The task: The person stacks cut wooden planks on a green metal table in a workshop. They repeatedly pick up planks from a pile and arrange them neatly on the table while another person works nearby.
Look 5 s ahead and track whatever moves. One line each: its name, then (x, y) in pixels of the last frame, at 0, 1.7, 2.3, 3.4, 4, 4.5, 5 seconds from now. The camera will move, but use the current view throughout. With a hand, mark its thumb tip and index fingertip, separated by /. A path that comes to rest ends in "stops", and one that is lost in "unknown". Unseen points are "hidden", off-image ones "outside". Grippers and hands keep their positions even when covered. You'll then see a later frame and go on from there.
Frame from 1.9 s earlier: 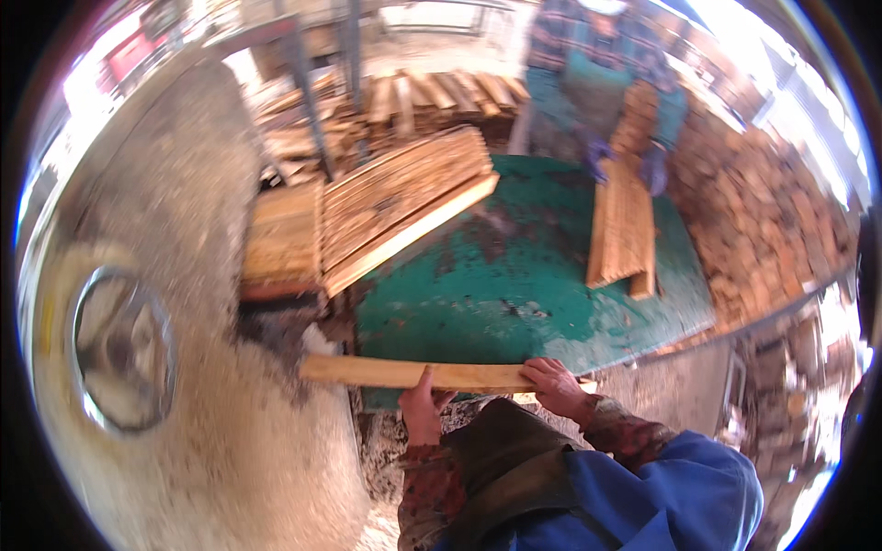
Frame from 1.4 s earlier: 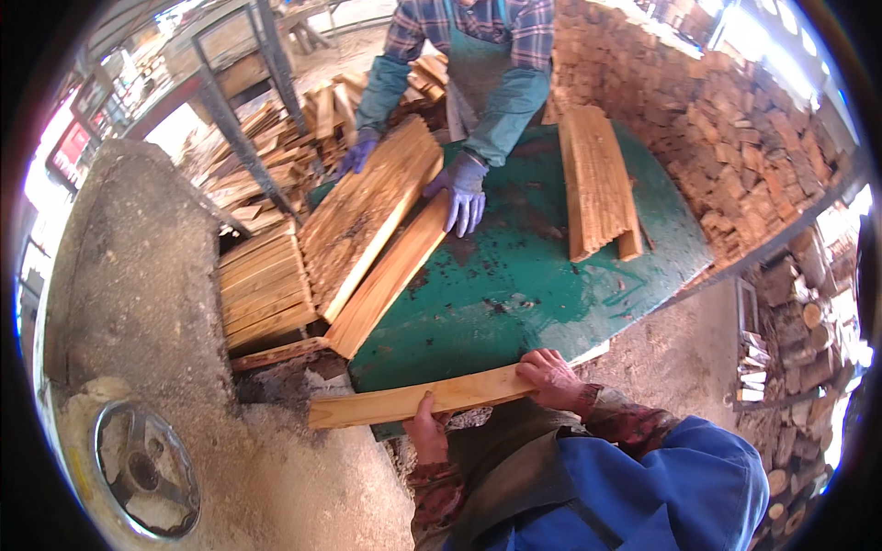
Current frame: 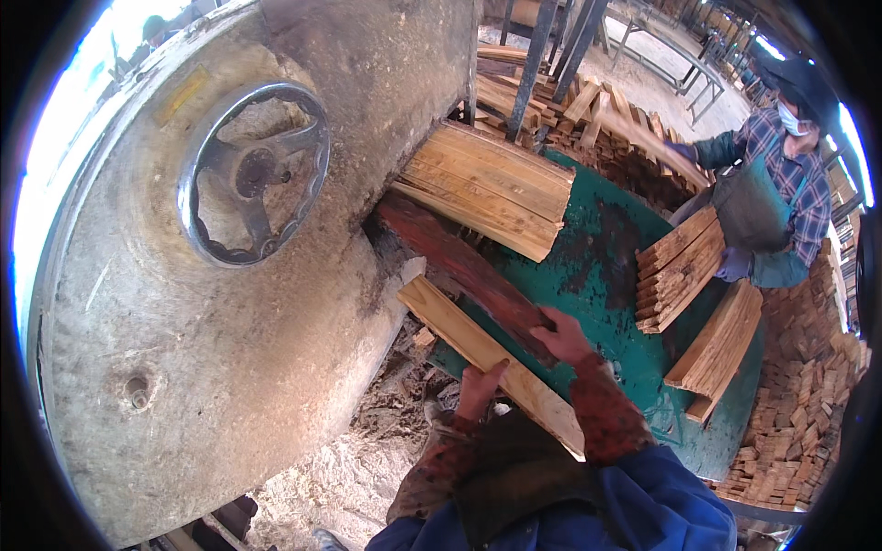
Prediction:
pale wooden plank: (496, 364) (495, 356) (503, 356) (493, 348) (489, 347) (480, 342) (491, 362)
dark bark-covered plank: (469, 275) (489, 364) (488, 366) (491, 361) (489, 361) (483, 347) (487, 353)
left hand: (505, 360)/(504, 360) (494, 354)/(487, 350) (495, 354)/(488, 352) (503, 359)/(494, 351) (501, 358)/(494, 353) (504, 356)/(499, 354) (505, 358)/(503, 354)
right hand: (533, 329)/(537, 309) (520, 417)/(537, 374) (518, 417)/(535, 376) (526, 417)/(543, 374) (521, 417)/(540, 375) (527, 412)/(539, 371) (505, 315)/(523, 283)

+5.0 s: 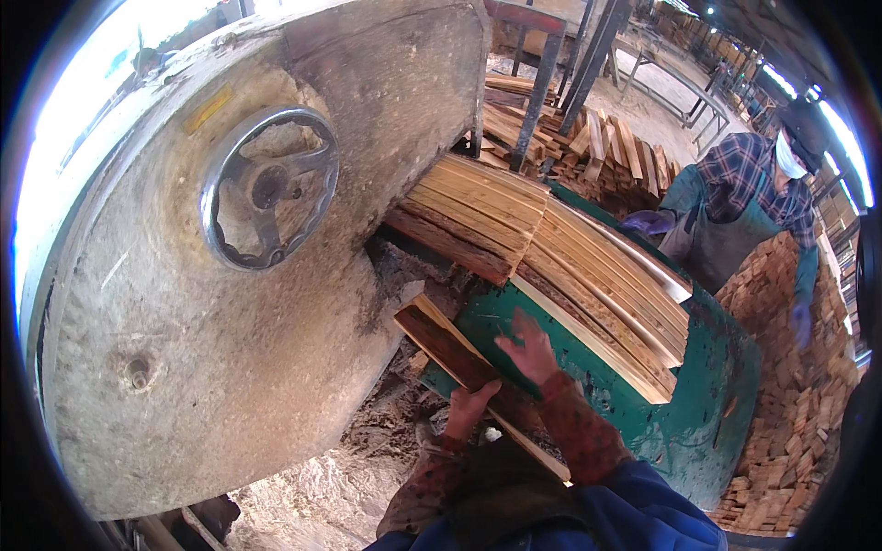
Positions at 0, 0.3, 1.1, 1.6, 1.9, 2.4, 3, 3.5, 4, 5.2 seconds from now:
pale wooden plank: (482, 386) (479, 384) (484, 397) (492, 413) (486, 411) (478, 402) (479, 407) (479, 407) (482, 410) (486, 419)
dark bark-covered plank: (480, 377) (476, 376) (480, 373) (481, 381) (478, 393) (473, 389) (477, 396) stops
reddish-brown bark plank: (448, 245) (448, 245) (456, 288) (499, 354) (499, 367) (507, 364) (521, 362) (518, 358) (521, 356) (488, 375)
thin bark-edged plank: hidden hidden hidden (545, 199) (545, 199) (545, 199) (545, 199) (555, 213) (614, 225) (495, 353)
left hand: (496, 382)/(495, 379) (498, 383)/(496, 381) (500, 381)/(499, 381) (489, 378)/(489, 381) (487, 379)/(486, 383) (489, 376)/(483, 381) (485, 380)/(479, 381) (480, 383)/(474, 383) (485, 380)/(478, 382) (489, 383)/(483, 386)
right hand: (498, 341)/(517, 311) (496, 299)/(527, 271) (514, 330)/(518, 314) (567, 407)/(568, 407) (562, 420)/(564, 419) (514, 424)/(527, 394) (617, 246)/(619, 230) (610, 248)/(604, 240) (662, 286)/(669, 275) (565, 415)/(570, 390)

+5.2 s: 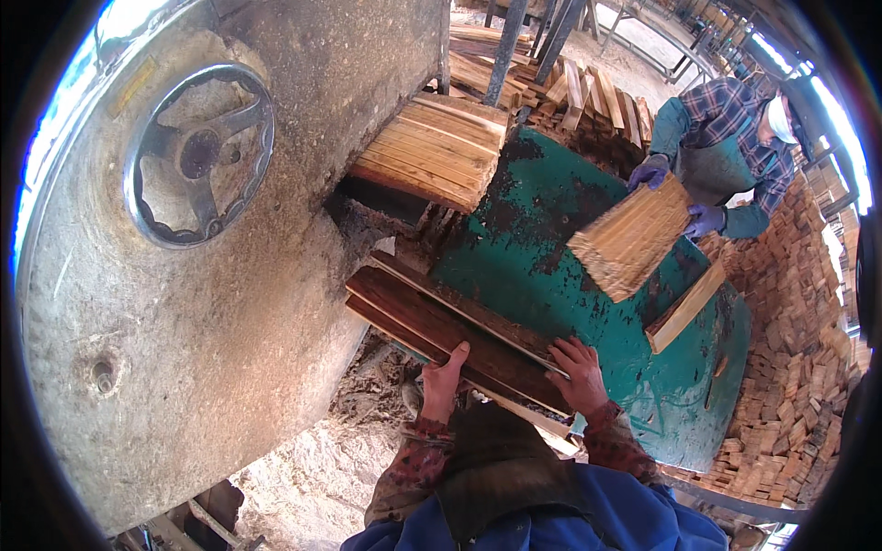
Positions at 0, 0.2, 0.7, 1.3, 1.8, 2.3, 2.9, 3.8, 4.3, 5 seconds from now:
dark plank with pale patch: hidden hidden (409, 217) (399, 220) (462, 236) (473, 300) (457, 343) stops
right hand: (549, 376)/(553, 349) (551, 374)/(552, 347) (523, 337)/(525, 310) (454, 264)/(447, 228) (538, 301)/(540, 287) (572, 367)/(570, 351) (553, 393)/(553, 373) (500, 380)/(513, 340) (499, 386)/(508, 349) (498, 385)/(504, 347)

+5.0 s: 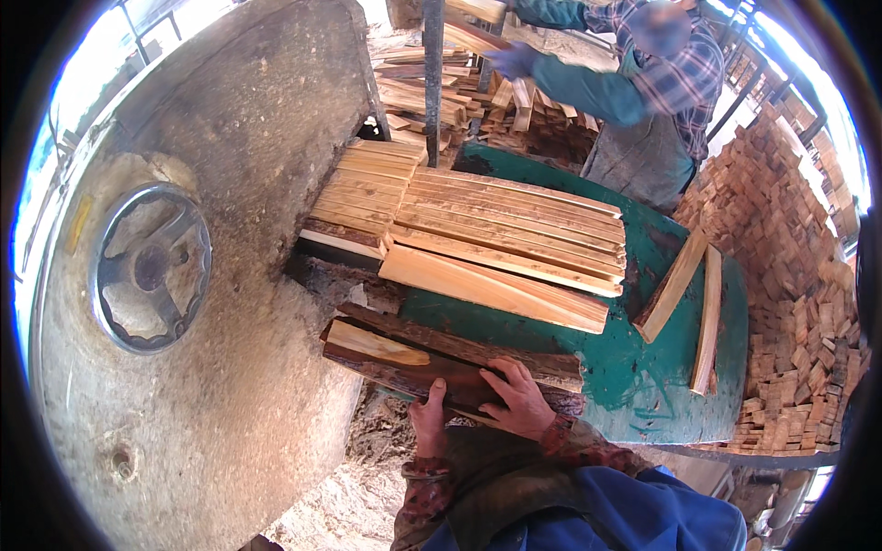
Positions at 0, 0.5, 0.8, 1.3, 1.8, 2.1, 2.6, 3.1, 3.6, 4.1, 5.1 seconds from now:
dark plank with pale patch: (441, 375) (443, 374) (444, 373) (443, 373) (441, 370) (445, 366) (444, 368) (446, 370) (446, 369) (443, 393) (444, 403)
pale-faced plank with bark edge: (342, 240) (342, 240) (342, 240) (342, 240) (342, 240) (342, 240) (357, 275) (383, 265) (411, 302) (415, 375) (393, 390)

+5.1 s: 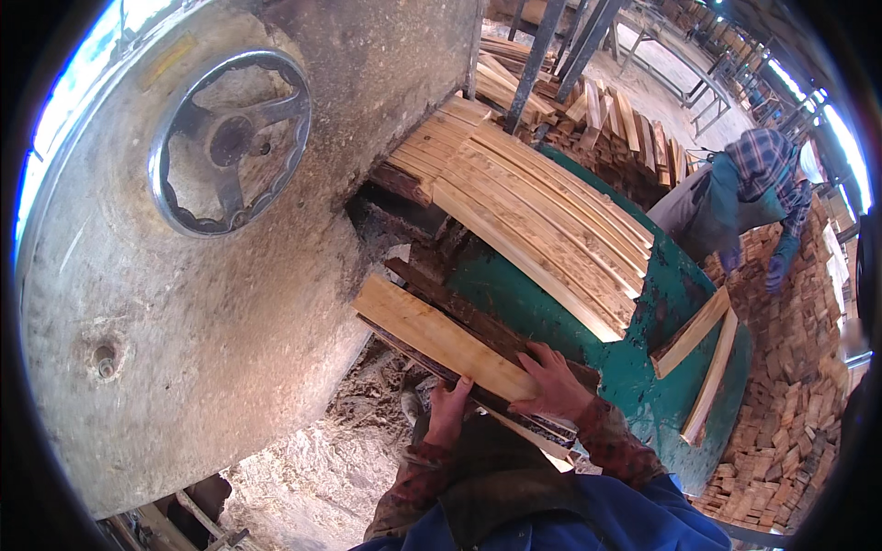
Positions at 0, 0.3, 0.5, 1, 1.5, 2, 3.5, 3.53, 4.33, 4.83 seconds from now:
pale-faced plank with bark edge: (462, 347) (462, 347) (461, 345) (451, 340) (449, 341) (455, 345) (487, 374) (486, 377) (460, 422) (512, 479)
red bark-covered plank: (400, 183) (400, 183) (400, 183) (404, 189) (407, 197) (438, 235) (505, 345) (506, 346) (502, 410) (557, 478)
left hand: (468, 374)/(465, 370) (477, 371)/(469, 369) (477, 373)/(471, 370) (483, 372)/(475, 369) (483, 375)/(475, 372) (479, 375)/(473, 372) (455, 380)/(453, 374) (456, 384)/(453, 377) (422, 428)/(433, 419) (476, 479)/(478, 470)
right hand: (513, 410)/(522, 354) (526, 408)/(528, 354) (523, 377)/(522, 334) (439, 241)/(445, 201) (434, 234)/(436, 202) (490, 273)/(497, 255) (519, 395)/(527, 352) (518, 400)/(527, 359) (460, 456)/(503, 412) (496, 510)/(536, 478)

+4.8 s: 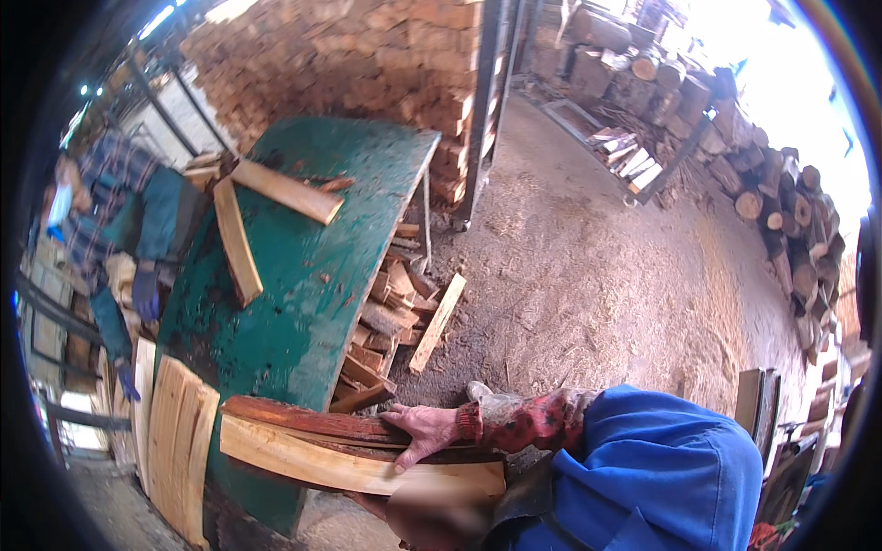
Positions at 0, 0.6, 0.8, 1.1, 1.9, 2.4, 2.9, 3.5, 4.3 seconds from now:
pale-faced plank with bark edge: (356, 468) (472, 321) (514, 272) (559, 219) (585, 122) (581, 93) (567, 70) (566, 64) (549, 76)
red bark-covered plank: (345, 424) (491, 285) (535, 245) (575, 200) (596, 117) (590, 90) (574, 68) (574, 65) (557, 79)
left hand: (382, 483)/(395, 461) (445, 334)/(470, 329) (492, 280)/(504, 285) (544, 218)/(549, 230) (574, 114)/(579, 127) (572, 84)/(578, 96) (561, 62)/(566, 76) (560, 59)/(564, 68) (544, 73)/(545, 82)
right hand: (402, 472)/(382, 414) (516, 356)/(523, 319) (554, 309)/(556, 284) (594, 245)/(591, 236) (602, 130)/(604, 141) (597, 95)/(597, 108) (580, 70)/(580, 82) (575, 61)/(575, 72) (553, 71)/(554, 81)

